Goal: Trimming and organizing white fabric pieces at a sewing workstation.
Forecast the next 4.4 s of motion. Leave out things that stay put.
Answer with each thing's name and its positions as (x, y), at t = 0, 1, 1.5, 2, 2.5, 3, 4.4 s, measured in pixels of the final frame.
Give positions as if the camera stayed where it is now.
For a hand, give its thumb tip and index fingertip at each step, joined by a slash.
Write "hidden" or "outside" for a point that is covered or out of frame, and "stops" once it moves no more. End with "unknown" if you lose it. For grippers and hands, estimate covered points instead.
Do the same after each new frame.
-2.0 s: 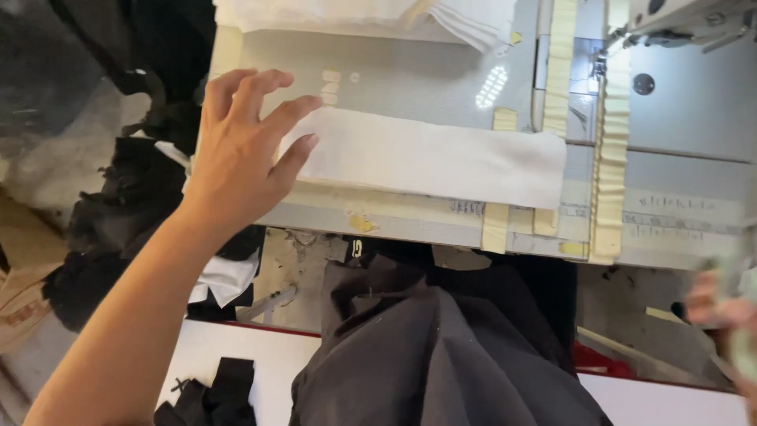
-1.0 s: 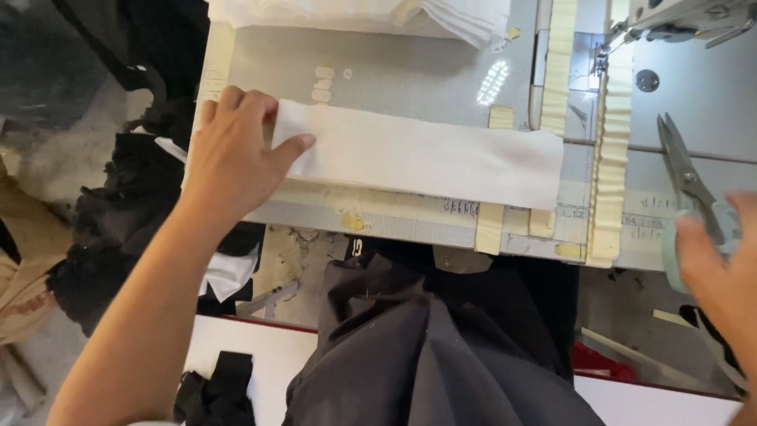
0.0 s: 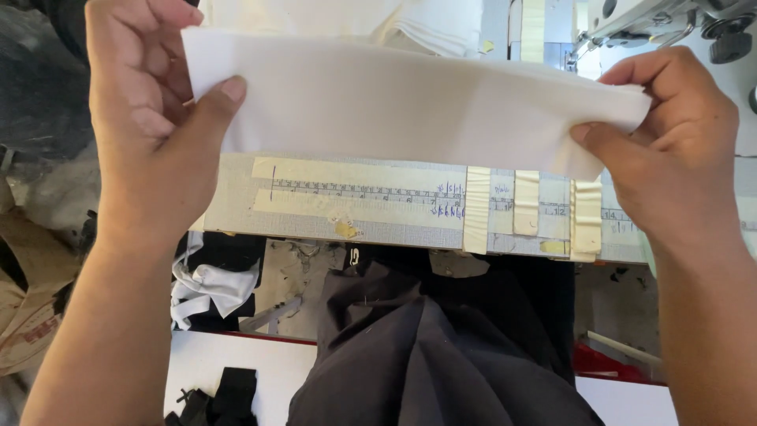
scissors with mint green handles: (678, 199) (678, 199) (685, 218) (622, 254) (539, 302) (534, 300) (523, 299)
stack of white fabric strips: (414, 101) (410, 171) (382, 168) stops
left hand: (232, 84)/(191, 31) (283, 162)/(271, 131) (280, 156)/(277, 132) (336, 136)/(336, 114) (489, 157)/(485, 145) stops
right hand: (582, 129)/(607, 90) (524, 184)/(521, 149) (678, 265)/(694, 240) unknown

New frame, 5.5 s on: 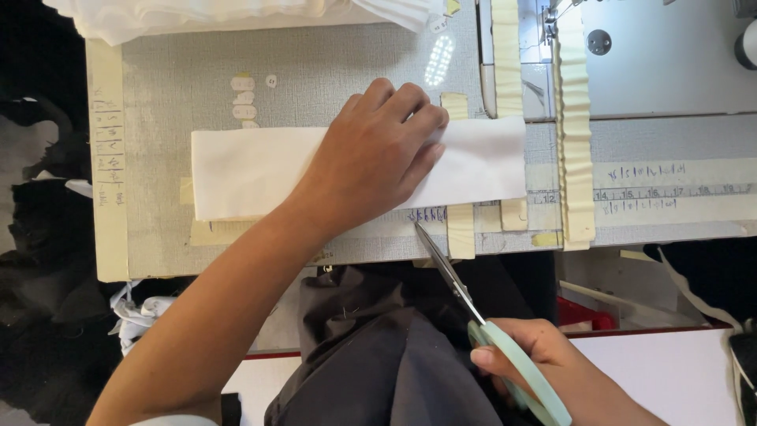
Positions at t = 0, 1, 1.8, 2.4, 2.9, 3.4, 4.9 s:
scissors with mint green handles: (475, 315) (486, 314) (491, 317) (478, 315) (481, 314) (479, 314) (508, 315)
right hand: (469, 346)/(506, 364) (478, 342)/(512, 367) (483, 345)/(516, 368) (468, 343)/(503, 364) (474, 345)/(505, 366) (472, 343)/(504, 370) (502, 341)/(512, 374)

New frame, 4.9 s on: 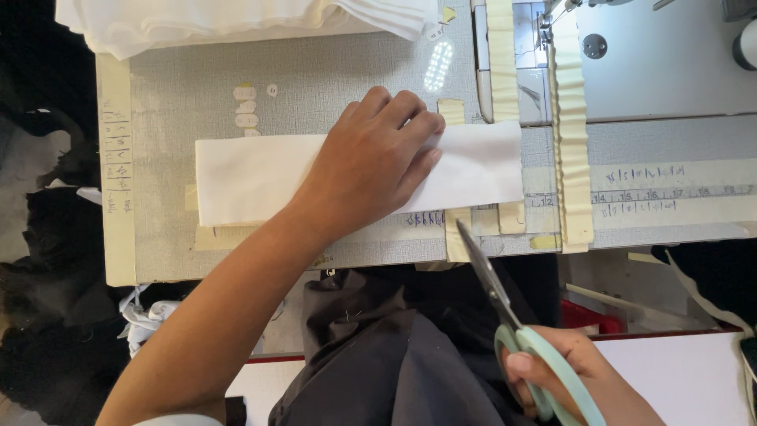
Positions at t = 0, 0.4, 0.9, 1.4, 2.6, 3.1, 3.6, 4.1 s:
scissors with mint green handles: (510, 319) (480, 311) (448, 277) (451, 276) (600, 420) outside outside (598, 421)
stack of white fabric strips: (307, 174) (307, 174) (307, 174) (304, 175) outside outside outside outside
left hand: (434, 152)/(430, 133) (432, 150)/(425, 133) (424, 149)/(419, 133) (436, 154)/(425, 120) outside outside outside outside
right hand: (504, 346)/(516, 379) (483, 339)/(474, 364) (434, 294)/(438, 333) (436, 291)/(440, 327) outside/(609, 425) outside outside/(563, 396) outside/(613, 417)

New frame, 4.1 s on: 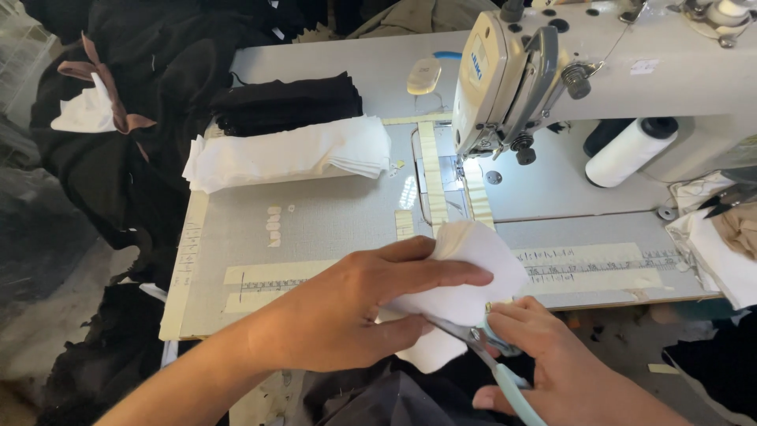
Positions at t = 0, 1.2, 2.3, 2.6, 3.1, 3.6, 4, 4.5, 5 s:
scissors with mint green handles: (485, 351) (467, 360) (586, 234) stops
stack of white fabric strips: (431, 341) (431, 385) (346, 218) (321, 244) (323, 239) (326, 243) (323, 240) (332, 247) (307, 234)
small white fabric offcuts: hidden (490, 309) (440, 208) (402, 266) (416, 265) (436, 237) (412, 264) (444, 226) (385, 259)
left hand: (414, 323)/(487, 278) (445, 367)/(493, 303) (338, 242)/(346, 223) (261, 271)/(264, 260) (259, 257)/(258, 235) (259, 261)/(256, 239) (238, 251)/(248, 237) (264, 249)/(254, 240) (342, 278)/(333, 236)
right hand: (469, 386)/(505, 362) (458, 398)/(421, 317) (448, 216)/(442, 221) (415, 262)/(403, 254) (431, 261)/(411, 261) (446, 237)/(425, 241) (429, 260)/(410, 264) (454, 233)/(422, 228) (394, 260)/(387, 251)

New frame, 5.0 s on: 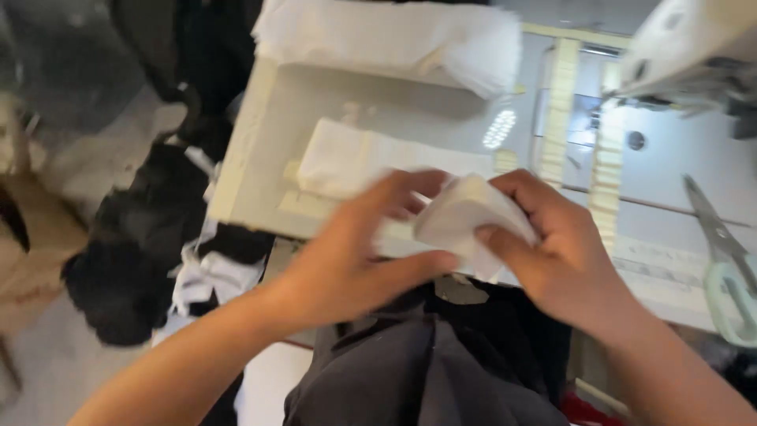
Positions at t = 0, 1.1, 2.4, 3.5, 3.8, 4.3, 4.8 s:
stack of white fabric strips: (384, 162) (364, 167) (311, 98) stops
stack of white fabric strips: hidden hidden (372, 31) outside hidden outside outside
left hand: (419, 237)/(420, 174) (302, 165)/(268, 133) (239, 4)/(238, 3) outside unknown
right hand: (487, 224)/(478, 208) (456, 186)/(456, 163) (394, 131)/(386, 87) (425, 123)/(429, 60) (541, 6)/outside outside outside

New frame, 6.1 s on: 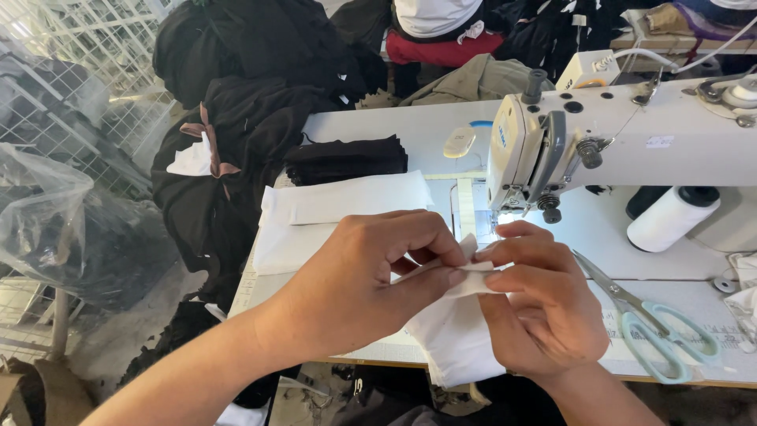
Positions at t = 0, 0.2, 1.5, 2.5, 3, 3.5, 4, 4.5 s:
stack of white fabric strips: (458, 325) (457, 325) (370, 295) (360, 285) (360, 286) (363, 288) (375, 288) (380, 286)
left hand: (458, 271)/(452, 279) (440, 266)/(444, 267) (278, 288)/(273, 280) (280, 282)/(277, 273) (280, 284)/(276, 274) (280, 284)/(275, 274) (290, 287)/(288, 280) (294, 283)/(294, 273)
right hand: (477, 276)/(497, 282) (484, 283)/(490, 282) (460, 278)/(452, 267) (434, 294)/(437, 294) (432, 273)/(430, 276) (445, 302)/(446, 302) (445, 294)/(441, 290) (447, 289)/(442, 286)

